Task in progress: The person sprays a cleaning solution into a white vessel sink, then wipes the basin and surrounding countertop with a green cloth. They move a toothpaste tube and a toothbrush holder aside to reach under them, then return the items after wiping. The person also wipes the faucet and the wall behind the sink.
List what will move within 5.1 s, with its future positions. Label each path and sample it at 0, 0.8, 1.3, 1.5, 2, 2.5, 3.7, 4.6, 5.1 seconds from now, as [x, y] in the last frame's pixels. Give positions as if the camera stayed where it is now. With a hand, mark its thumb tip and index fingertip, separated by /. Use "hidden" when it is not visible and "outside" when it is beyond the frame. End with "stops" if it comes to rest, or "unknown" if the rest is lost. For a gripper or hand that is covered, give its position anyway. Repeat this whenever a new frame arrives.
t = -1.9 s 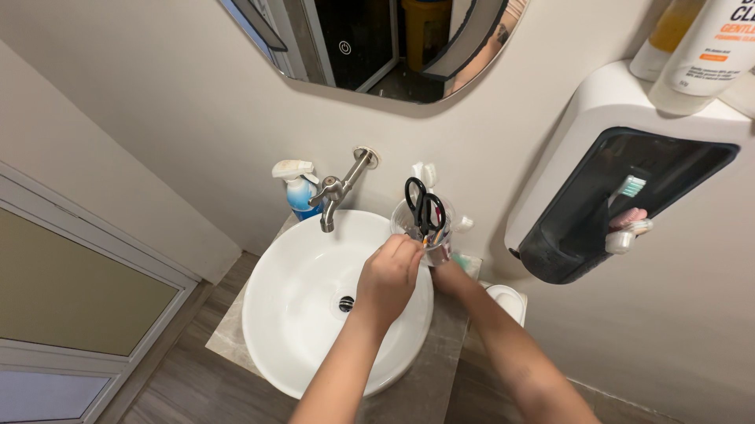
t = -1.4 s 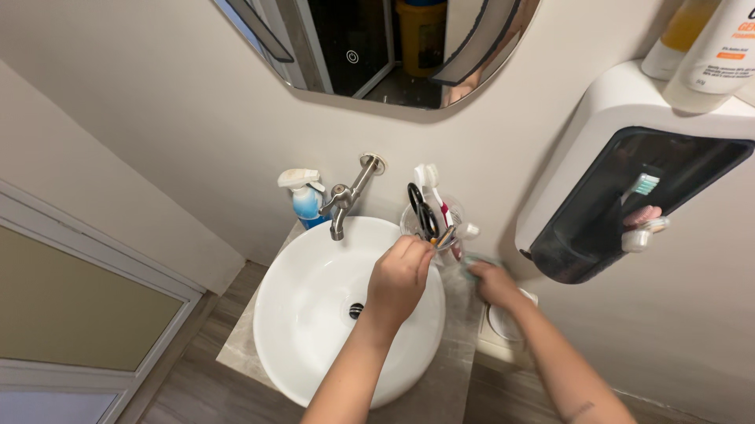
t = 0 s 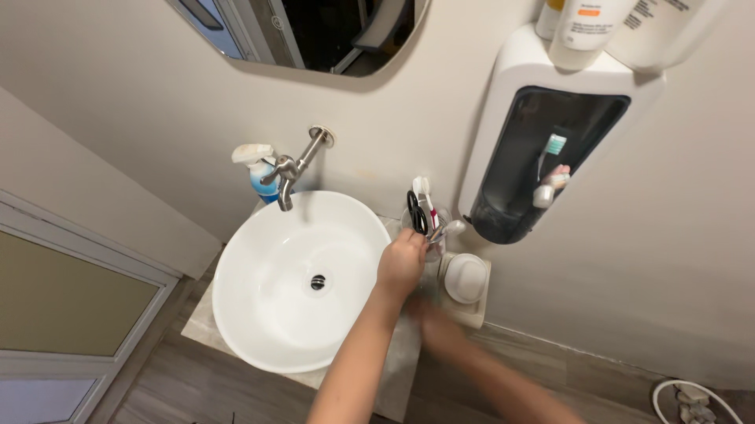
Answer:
green cleaning cloth: hidden [425, 324] [393, 319] [404, 253] [406, 271] [396, 233] [392, 259] [269, 352] [313, 361]
left hand: [425, 243]/[423, 244] [424, 253]/[429, 250] [353, 276]/[352, 259] [319, 308]/[316, 294] [302, 315]/[299, 304] [304, 314]/[297, 305] [298, 312]/[294, 301] [285, 390]/[268, 375] [341, 354]/[306, 356]
right hand: [414, 326]/[405, 313] [399, 345]/[389, 333] [406, 319]/[404, 304] [410, 262]/[404, 248] [412, 270]/[410, 260] [396, 219]/[392, 228] [403, 266]/[391, 253] [282, 355]/[294, 342] [342, 299]/[347, 288]

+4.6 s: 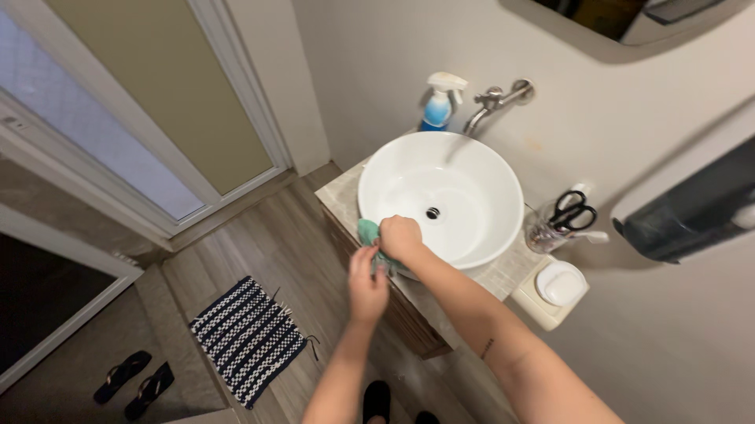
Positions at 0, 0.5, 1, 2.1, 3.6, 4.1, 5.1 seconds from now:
green cleaning cloth: [370, 234] [405, 258] [366, 231] [377, 242] [346, 197] [334, 188] [357, 181]
left hand: [381, 262]/[375, 244] [432, 264]/[399, 252] [370, 234]/[366, 232] [375, 242]/[383, 237] [334, 216]/[342, 204] [276, 212]/[281, 197] [366, 154]/[370, 146]
right hand: [379, 242]/[392, 239] [454, 225]/[458, 221] [461, 231]/[463, 226] [436, 218]/[436, 216] [345, 214]/[342, 200] [336, 212]/[334, 198] [342, 194]/[353, 181]

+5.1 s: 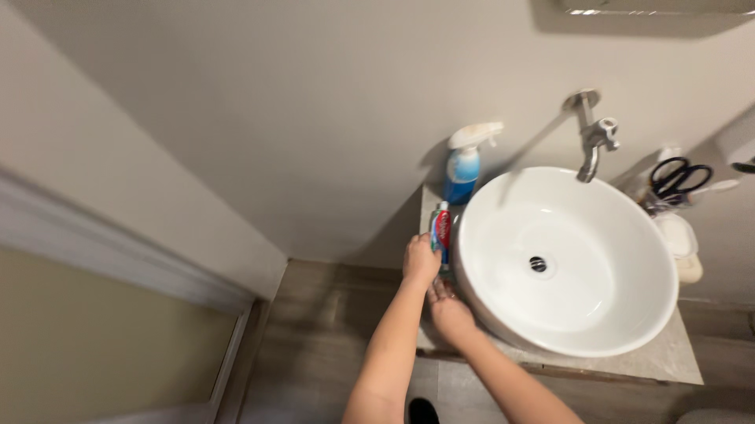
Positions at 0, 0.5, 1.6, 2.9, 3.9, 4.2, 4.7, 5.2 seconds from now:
green cleaning cloth: [439, 280] [430, 284] [444, 235] hidden [429, 207] hidden hidden hidden
Colgate toothpaste tube: [441, 232] [435, 226] [376, 220] [498, 245] [472, 196] stops
blue spray bottle with white trigger: [464, 165] [464, 165] [464, 165] [464, 165] [459, 128] [462, 116] [460, 117] [460, 103]
left hand: [437, 250]/[428, 237] [434, 236]/[427, 228] [396, 198]/[397, 180] [504, 234]/[511, 214] [446, 113]/[447, 92] [439, 96]/[443, 71] [434, 99]/[440, 73] [430, 85]/[435, 55]
right hand: [440, 307]/[433, 283] [435, 310]/[437, 286] [434, 260]/[444, 240] [426, 297]/[431, 282] [414, 233]/[424, 215] [418, 185]/[430, 177] [417, 155]/[432, 149] [470, 144]/[476, 145]

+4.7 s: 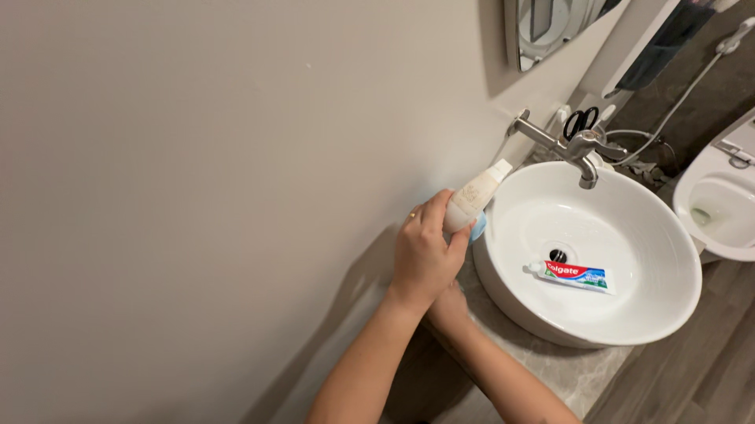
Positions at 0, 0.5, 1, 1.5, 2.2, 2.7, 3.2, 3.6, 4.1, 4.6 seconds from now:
green cleaning cloth: hidden hidden hidden [515, 170] hidden hidden hidden hidden [469, 308] [476, 304]
blue spray bottle with white trigger: [471, 210] [483, 201] [490, 199] [500, 202] [510, 195] [520, 202] [512, 208] [511, 211] [507, 213] [499, 225]
left hand: [468, 222]/[450, 191] [481, 218]/[461, 181] [485, 215]/[466, 174] [491, 229]/[477, 179] [498, 224]/[488, 176] [509, 227]/[498, 182] [506, 226]/[491, 187] [505, 230]/[487, 189] [504, 229]/[485, 190] [495, 239]/[477, 205]
right hand: [412, 267]/[416, 247] [463, 218]/[461, 213] [511, 172]/[502, 171] [499, 186]/[493, 180] [474, 178]/[474, 174] [421, 237]/[430, 216] [461, 303]/[453, 276] [479, 231]/[460, 220] [486, 341]/[476, 317] [447, 302]/[438, 291]

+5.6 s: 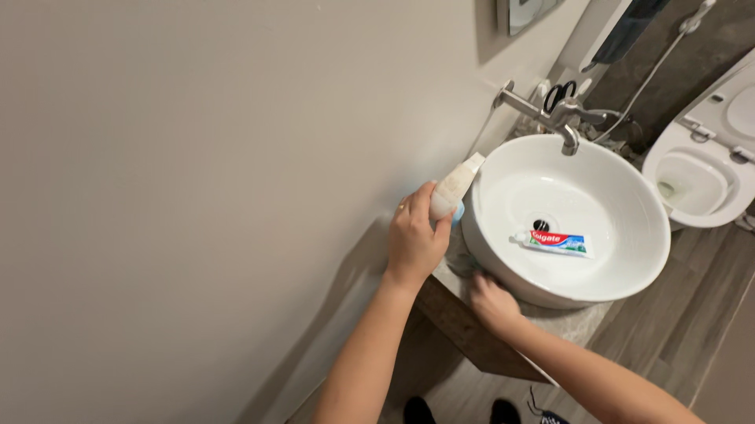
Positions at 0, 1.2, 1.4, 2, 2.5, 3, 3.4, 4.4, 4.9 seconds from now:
green cleaning cloth: [468, 270] [488, 280] [469, 229] [485, 281] [476, 221] [574, 299] [518, 257] [556, 301] [631, 318]
blue spray bottle with white trigger: [451, 198] [439, 206] [435, 209] [429, 207] [426, 211] [435, 216] [438, 224] stops
left hand: [453, 209]/[434, 182] [454, 217]/[434, 195] [451, 217]/[430, 195] [448, 214]/[428, 195] [444, 212]/[417, 187] [474, 236]/[459, 212] [547, 261]/[548, 235] [579, 274]/[593, 255] [598, 263]/[606, 246]
right hand: [479, 301]/[478, 287] [505, 310]/[503, 299] [482, 272]/[485, 265] [524, 316]/[515, 299] [485, 258]/[484, 250] [598, 332]/[580, 327] [508, 274]/[507, 265] [573, 311]/[565, 306] [606, 343]/[613, 324]

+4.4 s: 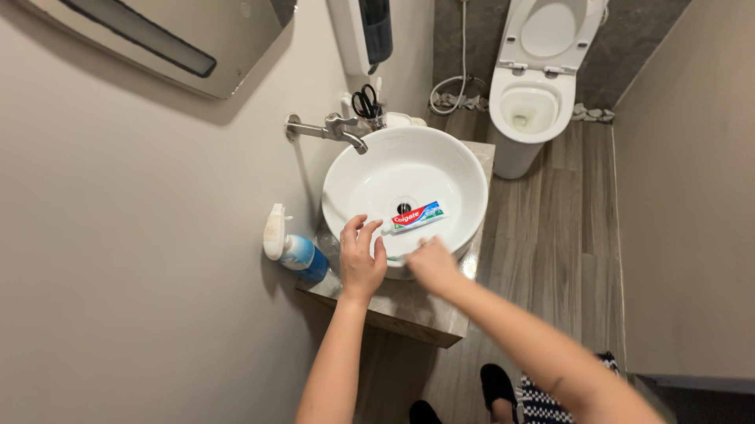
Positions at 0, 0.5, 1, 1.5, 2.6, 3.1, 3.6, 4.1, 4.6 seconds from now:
green cleaning cloth: [407, 261] [466, 247] [494, 194] [479, 234] [476, 164] [468, 148] [471, 195] [454, 146] [413, 134]
left hand: [379, 241]/[379, 223] [406, 221]/[404, 207] [404, 214]/[397, 204] [400, 211]/[393, 201] [398, 211]/[390, 202] [396, 212]/[389, 202] [395, 213]/[390, 201] [397, 223]/[391, 210] [397, 219]/[390, 208]
right hand: [420, 264]/[416, 262] [455, 276]/[457, 258] [487, 212]/[480, 199] [463, 255]/[464, 244] [491, 183]/[473, 171] [485, 155]/[470, 144] [479, 210]/[480, 210] [470, 166]/[470, 165] [430, 139]/[430, 140]

